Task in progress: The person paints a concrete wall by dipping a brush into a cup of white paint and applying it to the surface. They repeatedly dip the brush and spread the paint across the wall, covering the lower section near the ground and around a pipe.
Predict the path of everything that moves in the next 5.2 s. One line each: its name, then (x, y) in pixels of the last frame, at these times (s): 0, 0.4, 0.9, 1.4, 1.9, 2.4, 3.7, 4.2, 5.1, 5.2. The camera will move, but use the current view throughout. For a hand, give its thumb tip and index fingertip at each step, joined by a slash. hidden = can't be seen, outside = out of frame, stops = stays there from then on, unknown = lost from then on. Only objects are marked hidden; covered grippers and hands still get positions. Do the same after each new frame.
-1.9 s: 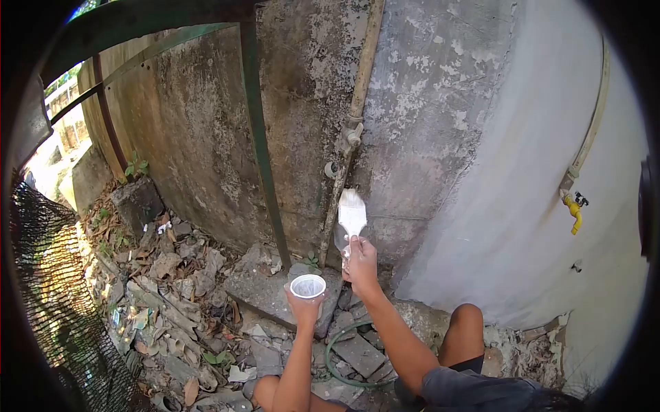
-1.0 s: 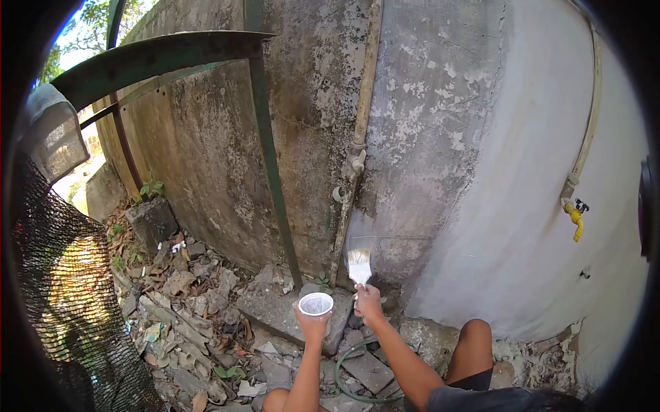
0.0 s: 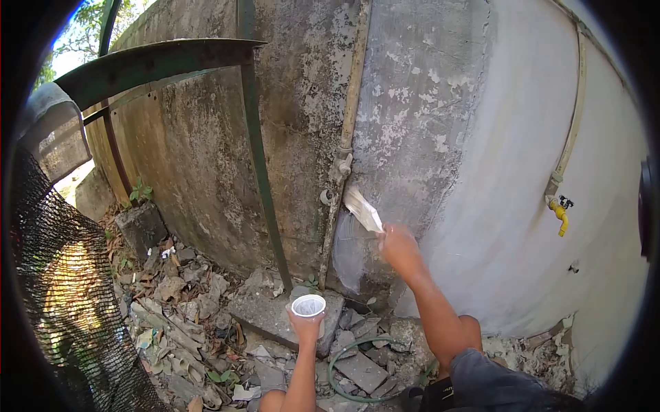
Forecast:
white paintbrush: (366, 213) (381, 242) (369, 267) (354, 275) (351, 254) (359, 233) (354, 290) (384, 234) (361, 300) (361, 296)
white plastic paint cup: (308, 307) (308, 308) (311, 309) (314, 308) (309, 308) (301, 310) (294, 311) (300, 311) stops
left hand: (328, 310)/(292, 303) (325, 311)/(295, 304) (332, 311)/(302, 303) (335, 312)/(305, 302) (328, 310)/(302, 304) (320, 311)/(293, 306) (313, 313)/(286, 307) (317, 313)/(291, 307) stops
right hand: (382, 235)/(386, 233) (393, 260)/(396, 256) (374, 283)/(377, 281) (356, 295)/(359, 295) (350, 274)/(354, 274) (354, 268)/(364, 257) (358, 311)/(362, 302) (376, 264)/(371, 265) (357, 310)/(352, 315) (357, 302)/(351, 307)

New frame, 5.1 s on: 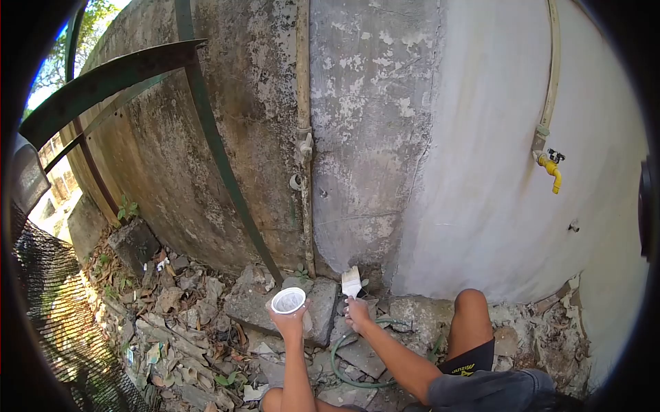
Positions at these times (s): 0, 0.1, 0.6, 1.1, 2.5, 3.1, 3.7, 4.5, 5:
white paintbrush: (352, 284) (351, 280) (331, 305) (313, 310) (375, 277) (364, 254) (350, 272) (360, 291) (370, 291)
white plastic paint cup: (289, 302) (289, 302) (299, 305) (309, 310) (327, 300) (323, 301) (313, 302) stops
left hand: (308, 301)/(281, 296) (309, 303)/(283, 298) (319, 313)/(289, 295) (329, 317)/(298, 298) (345, 307)/(315, 290) (341, 309)/(312, 291) (332, 309)/(304, 292) (329, 306)/(299, 291) (333, 308)/(305, 294)
right hand: (349, 295)/(345, 300) (347, 286)/(342, 292) (354, 291)/(356, 286) (322, 314)/(324, 301) (378, 295)/(375, 304) (369, 278)/(368, 284) (354, 292)/(356, 296) (358, 302)/(355, 310) (372, 305)/(374, 310)

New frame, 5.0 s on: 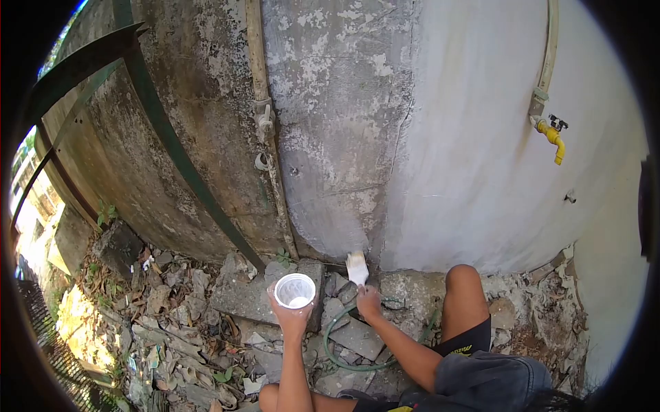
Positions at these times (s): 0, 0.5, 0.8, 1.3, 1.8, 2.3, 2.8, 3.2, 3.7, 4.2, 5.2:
white paintbrush: (358, 271) (365, 235) (372, 280) (379, 214) (335, 288) (324, 300) (333, 292) (332, 291) (327, 294) (327, 292) (334, 286)
white plastic paint cup: (295, 293) (296, 293) (296, 292) (296, 293) (309, 295) (321, 300) (309, 296) (320, 293) (312, 296) (316, 298) (311, 295)
left hand: (316, 298)/(285, 284) (318, 298)/(284, 284) (318, 298)/(285, 282) (318, 299)/(283, 283) (331, 305)/(300, 283) (340, 307)/(310, 286) (333, 305)/(301, 282) (335, 302)/(307, 280) (333, 305)/(304, 285) (334, 307)/(306, 284) (330, 304)/(297, 283)
right hand: (360, 286)/(363, 290) (369, 261)/(369, 265) (372, 287)/(371, 296) (396, 239)/(393, 248) (363, 295)/(368, 282) (339, 302)/(343, 293) (361, 299)/(365, 290) (362, 294)/(360, 283) (353, 296)/(350, 285) (353, 292)/(352, 283) (364, 293)/(365, 294)

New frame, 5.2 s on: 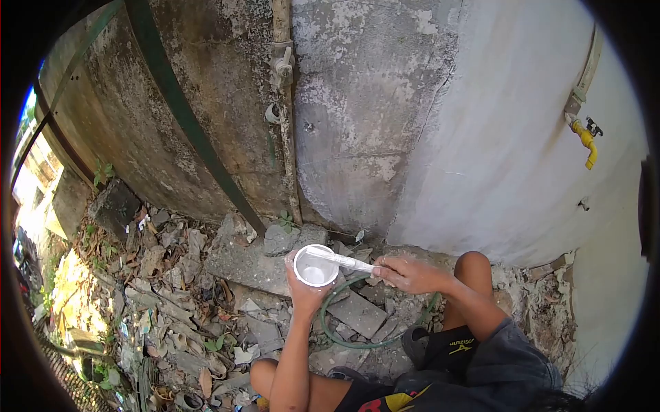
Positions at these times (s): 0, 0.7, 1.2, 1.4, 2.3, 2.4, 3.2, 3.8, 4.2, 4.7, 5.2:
white paintbrush: (343, 261) (377, 257) (375, 244) (368, 237) (336, 234) (357, 249) (304, 225) (380, 228) (497, 171) (280, 227) (287, 235)
white plastic paint cup: (316, 267) (313, 263) (313, 265) (310, 265) (301, 265) (301, 265) (244, 269) (226, 276) (205, 290) (181, 324) (177, 324)
left hand: (336, 279)/(301, 252) (333, 276)/(296, 250) (333, 278)/(297, 252) (330, 277)/(296, 251) (322, 277)/(284, 252) (320, 278)/(284, 254) (267, 265)/(230, 261) (246, 271)/(214, 272) (218, 281)/(192, 291) (182, 307)/(170, 329) (177, 306)/(166, 331)
right hand: (377, 271)/(377, 272) (381, 263)/(377, 272) (376, 251)/(374, 261) (374, 250)/(371, 262) (350, 248)/(353, 259) (362, 258)/(370, 258) (317, 238)/(320, 231) (394, 248)/(392, 237) (493, 199)/(491, 197) (312, 260)/(315, 239) (304, 246)/(307, 241)

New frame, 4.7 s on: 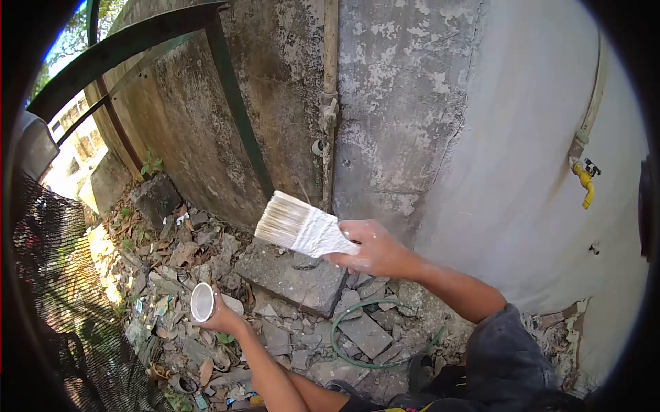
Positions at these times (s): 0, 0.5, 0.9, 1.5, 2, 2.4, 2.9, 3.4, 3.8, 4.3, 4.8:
white paintbrush: (312, 232) (315, 252) (313, 288) (230, 248) (293, 296) (365, 284) (334, 248) (309, 239) (294, 236) (292, 232) (288, 231)
white plastic paint cup: (207, 303) (204, 302) (202, 302) (186, 308) (202, 293) (233, 278) (290, 281) (311, 290) (305, 286) stops
left hand: (213, 288)/(196, 305) (209, 287)/(192, 305) (206, 287)/(192, 305) (188, 291)/(173, 306) (212, 280)/(192, 291) (246, 268)/(221, 274) (305, 294)/(293, 272) (314, 306)/(311, 277) (312, 303)/(305, 272) stops
right hand: (331, 258)/(336, 246) (329, 264)/(332, 260) (329, 295)/(329, 291) (241, 263)/(245, 260) (299, 315)/(314, 313) (366, 297)/(370, 303) (343, 273)/(345, 268) (315, 264)/(315, 259) (365, 278)/(366, 275) (370, 276)/(370, 273) (373, 277)/(374, 275)

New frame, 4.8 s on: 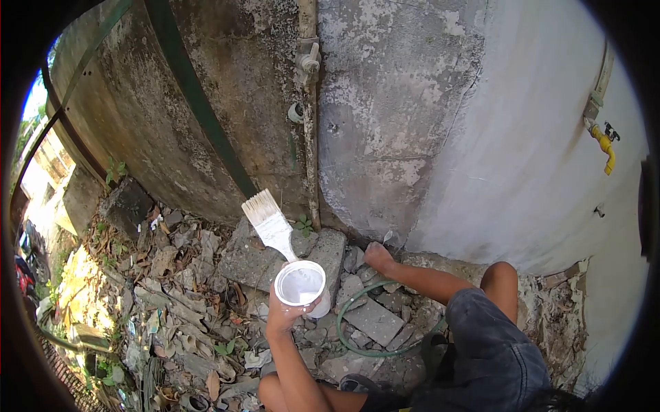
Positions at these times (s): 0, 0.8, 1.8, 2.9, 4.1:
white paintbrush: (271, 225) (263, 227) (263, 230) (306, 231) (314, 282)
white plastic paint cup: (301, 285) (297, 283) (300, 286) (330, 299) (307, 288)
left hand: (316, 306)/(301, 267) (315, 302)/(294, 268) (320, 302)/(296, 271) (341, 324)/(331, 277) (327, 305)/(308, 271)
right hand: (372, 257)/(373, 254) (371, 256)/(372, 255) (400, 277)/(408, 280) (319, 256)/(312, 259) (336, 277)/(339, 268)

